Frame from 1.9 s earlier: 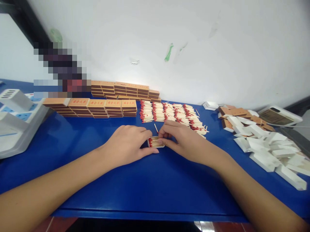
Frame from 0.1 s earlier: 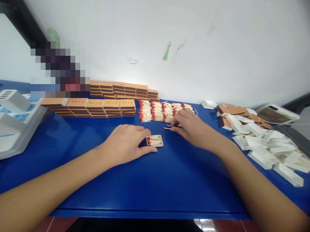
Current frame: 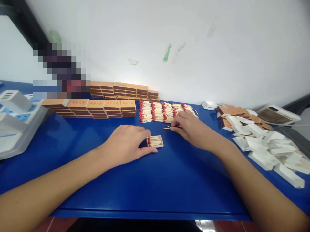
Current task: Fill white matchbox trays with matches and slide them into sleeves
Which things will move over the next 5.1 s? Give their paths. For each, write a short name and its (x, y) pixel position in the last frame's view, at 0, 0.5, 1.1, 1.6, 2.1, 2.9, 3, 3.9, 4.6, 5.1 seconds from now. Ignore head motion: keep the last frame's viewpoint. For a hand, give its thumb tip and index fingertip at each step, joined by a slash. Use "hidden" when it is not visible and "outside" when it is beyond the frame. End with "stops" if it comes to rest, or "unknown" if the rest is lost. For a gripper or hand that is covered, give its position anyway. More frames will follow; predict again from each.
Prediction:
red-tipped match: (168, 129) (168, 129) (163, 130) (156, 138) (158, 134) hidden hidden hidden hidden hidden
red-tipped match: hidden hidden hidden hidden hidden hidden (193, 125) (160, 143) hidden hidden
right hand: (172, 126)/(174, 129) (174, 125)/(174, 129) (166, 128)/(166, 133) (162, 133)/(162, 136) (162, 133)/(164, 137) (190, 122)/(191, 125) (193, 125)/(194, 129) (168, 142)/(169, 145) (171, 138)/(173, 141) (201, 135)/(200, 138)

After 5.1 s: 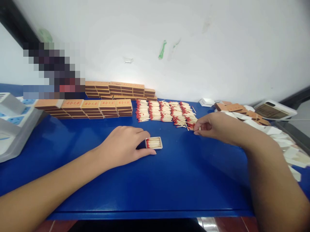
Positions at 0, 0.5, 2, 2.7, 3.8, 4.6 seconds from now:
red-tipped match: hidden (192, 130) (177, 134) hidden hidden hidden
right hand: (198, 132)/(197, 135) (199, 130)/(198, 133) (182, 137)/(185, 140) (179, 130)/(181, 134) (171, 143)/(172, 146) (189, 124)/(192, 129)

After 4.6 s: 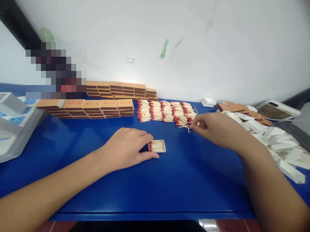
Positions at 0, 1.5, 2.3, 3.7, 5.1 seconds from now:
right hand: (192, 125)/(195, 130) (166, 147)/(167, 149) (180, 125)/(185, 129) (164, 144)/(165, 146) (165, 140)/(168, 143)

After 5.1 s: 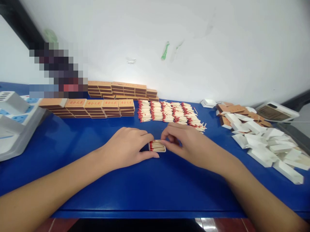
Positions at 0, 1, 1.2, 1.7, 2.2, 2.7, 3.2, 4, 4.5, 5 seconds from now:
red-tipped match: hidden (176, 131) (166, 134) (156, 142) hidden hidden hidden hidden hidden hidden
red-tipped match: hidden hidden hidden hidden hidden (177, 130) (173, 127) (156, 141) (156, 141) hidden
right hand: (165, 140)/(167, 143) (182, 131)/(182, 134) (172, 136)/(173, 138) (163, 141)/(161, 145) (185, 126)/(186, 130) (181, 130)/(184, 133) (176, 130)/(179, 134) (160, 141)/(159, 143) (163, 141)/(160, 143) (199, 109)/(200, 113)

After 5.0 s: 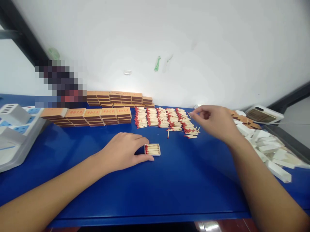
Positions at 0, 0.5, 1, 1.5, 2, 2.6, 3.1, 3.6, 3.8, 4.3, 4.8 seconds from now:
white matchbox tray filled with matches: (152, 150) (152, 149) (151, 148) (149, 131) (149, 130) (151, 131) hidden hidden hidden hidden hidden
orange matchbox sleeve: (147, 99) (147, 99) (146, 98) (168, 120) (164, 126) (162, 129) (154, 148) (133, 119) (94, 96) (72, 108) (73, 109)
left hand: (153, 158)/(146, 147) (148, 156)/(147, 147) (148, 155)/(147, 147) (148, 138)/(144, 130) (148, 137)/(144, 127) (151, 140)/(147, 127) (157, 167)/(151, 142) (130, 127)/(131, 114) (91, 103)/(85, 92) (72, 110)/(63, 107) (92, 107)/(76, 104)
right hand: (191, 115)/(193, 119) (177, 105)/(178, 110) (147, 97)/(150, 98) (170, 117)/(174, 125) (166, 126)/(170, 129) (165, 125)/(160, 125) (156, 140)/(142, 140) (171, 125)/(156, 124) (173, 124)/(159, 128) (170, 124)/(168, 137) (170, 125)/(166, 138)

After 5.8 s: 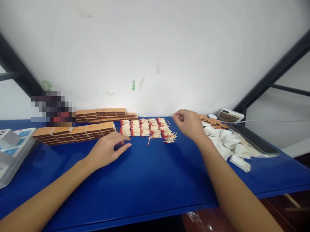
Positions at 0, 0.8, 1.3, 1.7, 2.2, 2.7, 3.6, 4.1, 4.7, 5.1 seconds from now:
white matchbox tray: hidden (156, 120) (141, 157) (143, 157) (145, 157) (144, 158) stops
red-tipped match: hidden hidden (165, 140) (169, 143) (146, 157) (145, 162) stops
red-tipped match: hidden hidden hidden hidden hidden hidden (155, 146) (143, 159) stops
left hand: (130, 143)/(129, 141) (128, 147)/(130, 141) (136, 165)/(138, 156) (140, 165)/(140, 156) (142, 164)/(142, 156) (141, 164)/(142, 157) stops
right hand: (175, 116)/(174, 119) (160, 123)/(161, 125) (165, 142)/(164, 142) (172, 144)/(173, 146) (150, 157)/(151, 158) (149, 158)/(149, 161) (158, 146)/(161, 149) (146, 157)/(150, 160) (162, 135)/(161, 138) (153, 142)/(149, 143)

